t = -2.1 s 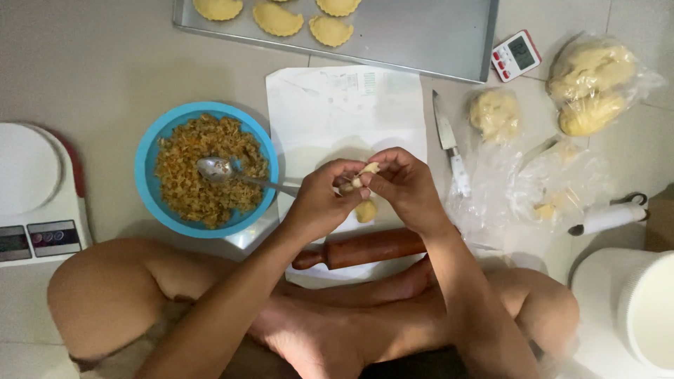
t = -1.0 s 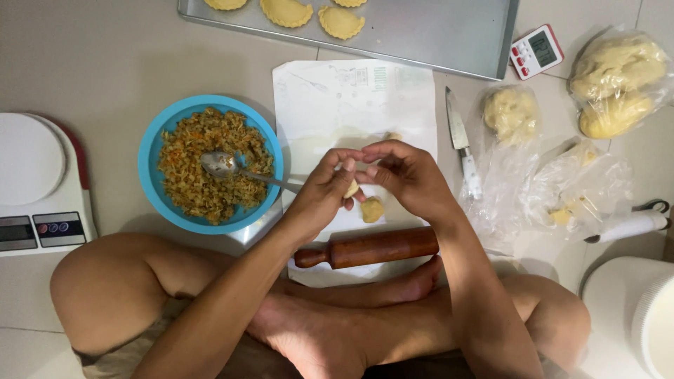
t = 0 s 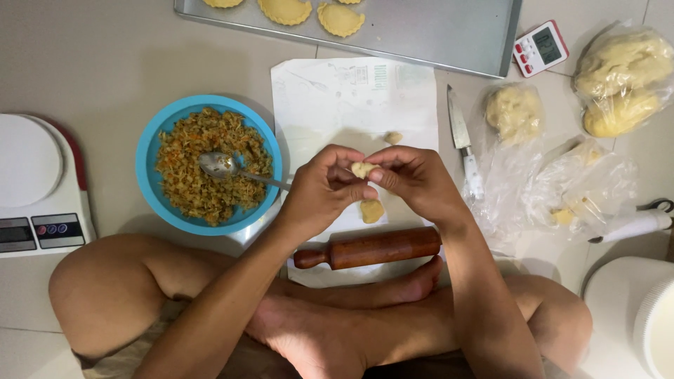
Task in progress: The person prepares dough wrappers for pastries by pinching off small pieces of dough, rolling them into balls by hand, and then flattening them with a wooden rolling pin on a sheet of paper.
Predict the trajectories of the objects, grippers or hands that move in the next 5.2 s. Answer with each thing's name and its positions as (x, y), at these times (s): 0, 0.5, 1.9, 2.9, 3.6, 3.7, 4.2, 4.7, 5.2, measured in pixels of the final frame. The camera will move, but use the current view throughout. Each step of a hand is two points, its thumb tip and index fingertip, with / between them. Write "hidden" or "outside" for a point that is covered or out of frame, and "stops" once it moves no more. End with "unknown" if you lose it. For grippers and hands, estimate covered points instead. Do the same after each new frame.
pale dough portion: (395, 185) (395, 185) (395, 185) (385, 187) (380, 199) (376, 205) (376, 189) (367, 171) (360, 182)
small dough piece: (393, 138) (393, 138) (391, 139) (397, 106) stops
small dough piece: (360, 169) (342, 161) hidden (341, 108) stops
left hand: (377, 193)/(364, 157) (344, 167)/(347, 153) (320, 152)/(325, 138) (362, 226)/(370, 188) (348, 204)/(351, 196) (368, 197)/(363, 175) (380, 199)/(374, 174) (370, 180)/(363, 165) (359, 169)/(356, 175)
right hand: (369, 176)/(363, 164) (384, 150)/(382, 147) (386, 148)/(390, 137) (381, 188)/(390, 158) (371, 196)/(391, 159) (363, 199)/(380, 165) (368, 184)/(373, 178) (369, 175)/(369, 173) (362, 184)/(370, 166)

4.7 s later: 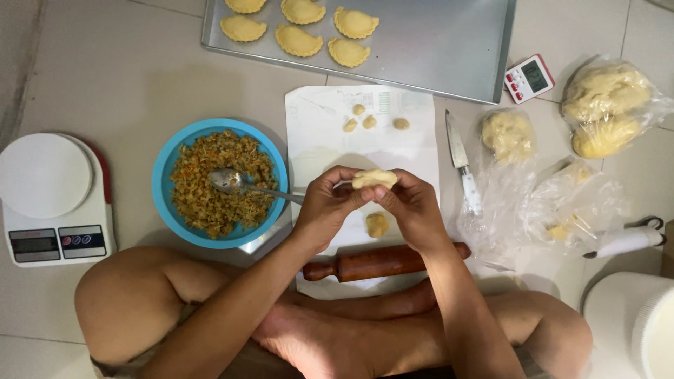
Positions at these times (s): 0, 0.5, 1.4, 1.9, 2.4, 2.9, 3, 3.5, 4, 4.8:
pale dough portion: (374, 180) (367, 189) (374, 198) (366, 193) (366, 184) (366, 190) (361, 186) (375, 183) (375, 202) (370, 194)
left hand: (375, 191)/(368, 178) (364, 182)/(361, 188) (368, 191)/(369, 185) (361, 181)/(360, 180) (369, 189)/(358, 170) (368, 190)/(356, 179) (361, 184)/(347, 175) (374, 199)/(365, 176) (367, 189)/(367, 188) (373, 196)/(365, 180)
right hand: (374, 187)/(373, 185) (367, 195)/(374, 179) (376, 193)/(384, 180) (370, 190)/(370, 185) (376, 185)/(378, 170) (371, 187)/(373, 189) (372, 195)/(371, 186) (375, 191)/(383, 194) (377, 191)/(382, 205) (373, 199)/(378, 164)

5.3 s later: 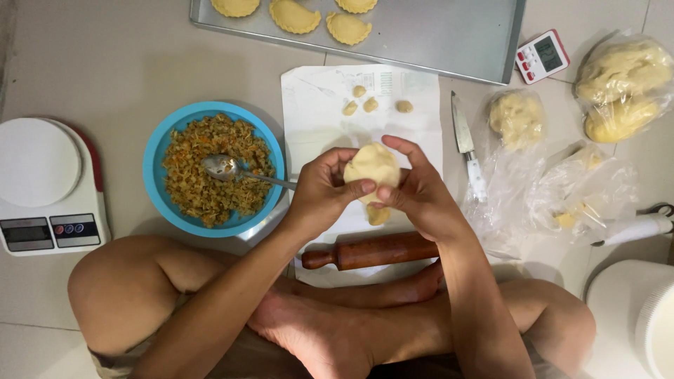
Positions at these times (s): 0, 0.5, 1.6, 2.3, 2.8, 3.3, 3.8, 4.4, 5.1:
pale dough portion: (372, 173) (364, 169) (365, 166) (382, 174) (375, 188) (374, 194) (375, 200) (369, 171) (354, 165)
yellow dough ball: (377, 214) (377, 214) (377, 214) (377, 214) (377, 214) (377, 214) (377, 214) (377, 214) (385, 191)
left hand: (377, 184)/(367, 158) (361, 170)/(348, 155) (361, 165)/(345, 151) (363, 172)/(363, 160) (377, 184)/(374, 159) (377, 195)/(373, 183) (373, 182)/(371, 180) (343, 147)/(364, 143) (328, 142)/(360, 128)
right hand: (377, 193)/(385, 143) (370, 191)/(381, 150) (366, 191)/(370, 193) (397, 171)/(399, 178) (384, 183)/(390, 193) (387, 176)/(389, 189) (384, 173)/(386, 180) (367, 189)/(374, 183) (383, 202)/(385, 185)

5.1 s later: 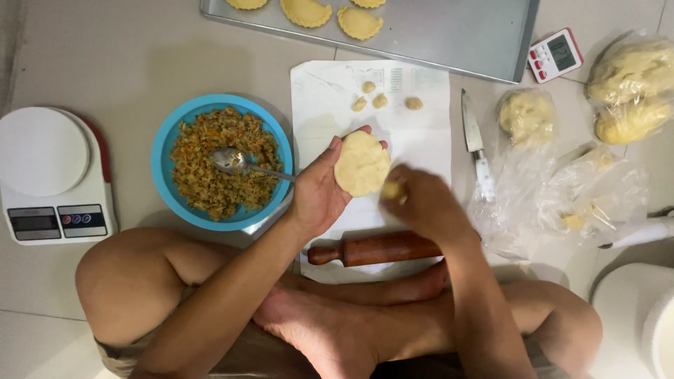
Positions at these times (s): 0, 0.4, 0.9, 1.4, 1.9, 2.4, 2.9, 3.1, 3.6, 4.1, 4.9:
pale dough portion: (361, 163) (363, 168) (366, 178) (373, 176) (373, 175) (378, 171) (384, 165) (380, 162) (363, 160) (363, 176) (355, 175)
yellow dough ball: (392, 191) (379, 168) (371, 174) (375, 176) (371, 171) (378, 167) (385, 162) (382, 163) (366, 161) hidden hidden
left hand: (336, 139)/(368, 126) (349, 146)/(371, 134) (361, 159)/(377, 142) (375, 172)/(380, 141) (375, 171)/(382, 142) (380, 172)/(381, 138) (349, 156)/(374, 128) (373, 166)/(379, 133) (383, 168)/(382, 146) (360, 149)/(363, 146) (347, 154)/(363, 156)
right hand: (389, 201)/(391, 185) (372, 184)/(386, 147) (370, 185)/(373, 169) (378, 186)/(383, 164) (391, 174)/(396, 170) (389, 170)/(391, 167) (360, 196)/(409, 143) (373, 186)/(409, 144) (372, 185)/(383, 165) (362, 196)/(383, 168) (360, 201)/(378, 178)

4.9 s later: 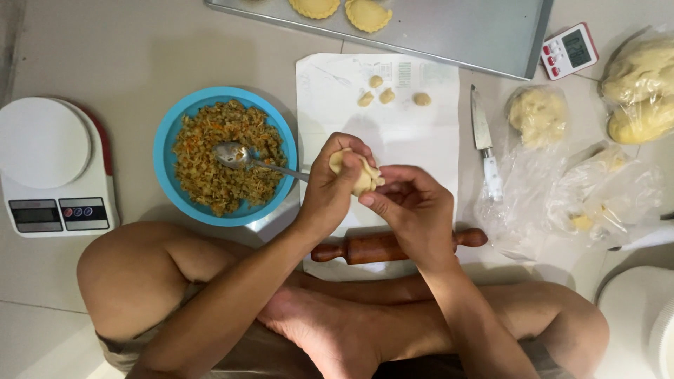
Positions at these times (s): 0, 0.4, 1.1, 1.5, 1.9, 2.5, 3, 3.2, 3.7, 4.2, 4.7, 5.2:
pale dough portion: (357, 172) (362, 183) (366, 186) (361, 183) (367, 191) (368, 186) (373, 169) (402, 166) (397, 171) (380, 189) (380, 183) hidden
left hand: (349, 150)/(366, 152) (340, 156)/(382, 152) (353, 145)/(384, 159) (355, 158)/(367, 138) (373, 177)/(379, 154) (370, 178)/(378, 166) (351, 155)/(373, 126) (373, 170)/(372, 119) (397, 185)/(390, 154) (382, 197)/(375, 192) (344, 196)/(336, 195) (344, 203)/(338, 194)
right hand: (361, 198)/(380, 174) (366, 195)/(380, 183) (358, 204)/(387, 144) (356, 206)/(379, 156) (371, 195)/(378, 174) (374, 185)/(375, 174) (360, 188)/(392, 151) (414, 161)/(415, 140) (408, 166)/(403, 155) (385, 178)/(386, 178) (384, 163)/(391, 149) (364, 182)/(376, 161)

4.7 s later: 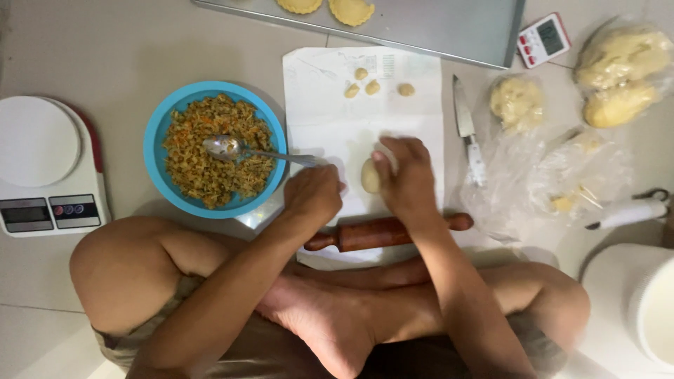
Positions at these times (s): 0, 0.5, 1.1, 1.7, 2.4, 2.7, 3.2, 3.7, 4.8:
pale dough portion: (374, 175) hidden hidden hidden (367, 180) (367, 180) (372, 184) (375, 190) (371, 178)
wooden rolling pin: (388, 232) (388, 232) (388, 232) (388, 232) (384, 232) (386, 242) (391, 251) (391, 251) (391, 227)
blue bowl of filling: (215, 149) (215, 149) (215, 149) (215, 149) (223, 158) (204, 158) (209, 160) stops
left hand: (341, 187)/(333, 186) (340, 193)/(335, 185) (338, 197)/(334, 189) (332, 209)/(337, 192) (321, 171)/(327, 167) (306, 168)/(309, 165) (383, 208)/(367, 164) (378, 206)/(379, 171) (362, 197)/(364, 177)
right hand: (378, 153)/(384, 139) (359, 173)/(370, 152) (352, 154)/(381, 125) (339, 166)/(360, 131) (390, 235)/(390, 207) (402, 256)/(397, 225) (391, 196)/(386, 168) (405, 207)/(399, 180) (390, 240)/(397, 207)

